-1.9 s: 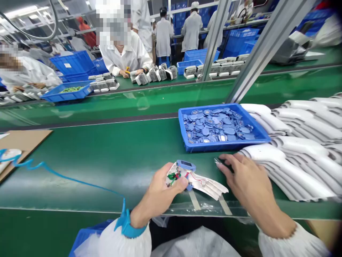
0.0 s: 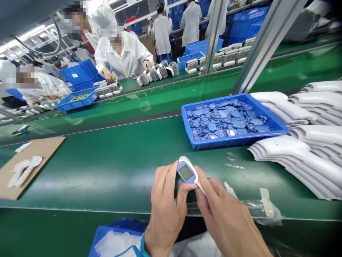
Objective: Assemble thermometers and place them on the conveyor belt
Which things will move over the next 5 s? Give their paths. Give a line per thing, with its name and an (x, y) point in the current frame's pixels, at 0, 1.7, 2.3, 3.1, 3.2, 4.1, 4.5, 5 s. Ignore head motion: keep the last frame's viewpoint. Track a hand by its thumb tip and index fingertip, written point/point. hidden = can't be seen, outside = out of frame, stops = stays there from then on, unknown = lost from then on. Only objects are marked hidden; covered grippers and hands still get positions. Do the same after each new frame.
thermometer body with blue display and wiring: (189, 174) (192, 175) (199, 171) (211, 177) (211, 178) (212, 180) (211, 176) (214, 178)
white thermometer half shell: (291, 150) hidden (208, 184) (223, 195) (222, 195) (203, 189) (211, 192) (210, 190)
left hand: (185, 179)/(185, 167) (187, 160)/(197, 164) (202, 184)/(198, 168) (196, 190)/(190, 168) (195, 190)/(188, 168) (213, 202)/(206, 181) (196, 191)/(189, 168) (195, 191)/(188, 169)

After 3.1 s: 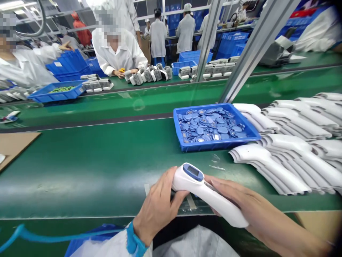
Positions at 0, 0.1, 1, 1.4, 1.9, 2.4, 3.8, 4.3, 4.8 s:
thermometer body with blue display and wiring: (198, 178) (197, 178) (198, 181) (198, 176) (200, 178) (202, 177) hidden (183, 176) (152, 155)
white thermometer half shell: (207, 194) (206, 195) (191, 188) (199, 191) (198, 190) (200, 189) hidden (188, 178) (154, 158)
left hand: (184, 190)/(179, 169) (182, 190)/(177, 169) (199, 201)/(193, 181) (184, 191)/(179, 168) (183, 191)/(177, 170) (181, 190)/(177, 170) unknown
right hand: (212, 180)/(200, 178) (213, 181)/(200, 179) (195, 193)/(188, 173) (201, 190)/(191, 171) (197, 191)/(189, 171) (195, 193)/(189, 170) (170, 156)/(181, 180) (176, 156)/(181, 174) (182, 125)/(181, 122)

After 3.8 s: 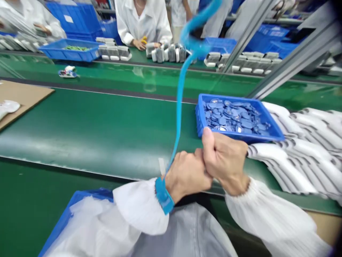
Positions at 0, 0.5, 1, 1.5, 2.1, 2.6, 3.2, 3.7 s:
thermometer body with blue display and wiring: hidden (204, 160) (176, 134) (184, 143) (204, 140) (207, 155) (196, 159) (188, 154)
white thermometer half shell: hidden (203, 164) (178, 137) (183, 140) (204, 144) (206, 159) (195, 163) (188, 157)
blue oval battery cover: hidden hidden hidden (217, 116) (222, 146) (227, 169) (220, 176) hidden
right hand: (206, 136)/(209, 160) (208, 137)/(205, 156) (205, 115)/(203, 112) (214, 115)/(210, 114) (217, 141)/(212, 132) (215, 166)/(211, 157) (200, 156)/(193, 176) (185, 165)/(181, 164)

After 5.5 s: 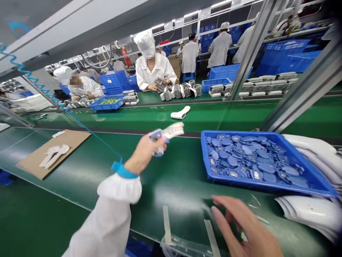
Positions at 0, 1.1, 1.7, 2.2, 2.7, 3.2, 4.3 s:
thermometer body with blue display and wiring: (165, 136) (213, 225) (211, 223) (219, 214) (221, 219) (212, 215) (219, 240)
left hand: (168, 138)/(164, 136) (220, 219)/(212, 213) (209, 215)/(204, 207) (210, 210)/(203, 195) (209, 220)/(205, 200) (200, 212)/(201, 196) (204, 217)/(207, 220)
right hand: (216, 215)/(213, 201) (229, 198)/(234, 216) (235, 223)/(227, 215) (220, 224)/(207, 219) (216, 229)/(202, 204) (216, 232)/(210, 208) (219, 228)/outside

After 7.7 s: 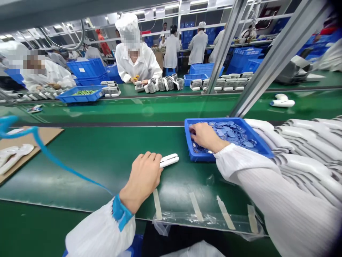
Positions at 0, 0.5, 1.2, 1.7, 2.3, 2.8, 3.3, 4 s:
thermometer body with blue display and wiring: (167, 158) (169, 157) (190, 160) (189, 179) (177, 182) (163, 169) (163, 104) (163, 104)
white thermometer half shell: (168, 163) (169, 157) (190, 165) (189, 183) (178, 186) (162, 168) (163, 104) (163, 104)
blue oval battery cover: hidden (198, 145) hidden hidden hidden (173, 167) hidden hidden
left hand: (159, 167)/(160, 162) (176, 160)/(173, 158) (193, 170)/(194, 161) (179, 159)/(172, 176) (168, 148)/(166, 167) (152, 152)/(143, 163) (151, 107)/(147, 113) (153, 131)/(151, 132)
right hand: (190, 136)/(189, 134) (197, 141)/(194, 139) (197, 165)/(192, 155) (195, 189)/(192, 180) (176, 189)/(176, 190) (218, 193)/(217, 182) (228, 174)/(228, 172) (231, 176)/(231, 177)

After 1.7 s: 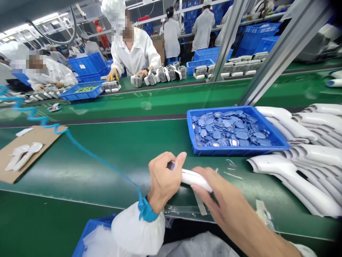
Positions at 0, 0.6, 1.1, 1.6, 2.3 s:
thermometer body with blue display and wiring: (191, 176) (179, 179) (163, 165) (163, 95) (163, 95)
white thermometer half shell: (191, 180) (179, 183) (163, 164) (163, 95) (163, 95)
left hand: (181, 154)/(174, 171) (169, 142)/(168, 162) (153, 147)/(145, 158) (151, 100)/(148, 106) (155, 125)/(153, 126)
right hand: (198, 185)/(195, 176) (179, 184)/(179, 185) (224, 189)/(223, 177) (236, 169)/(235, 166) (239, 170)/(239, 171)

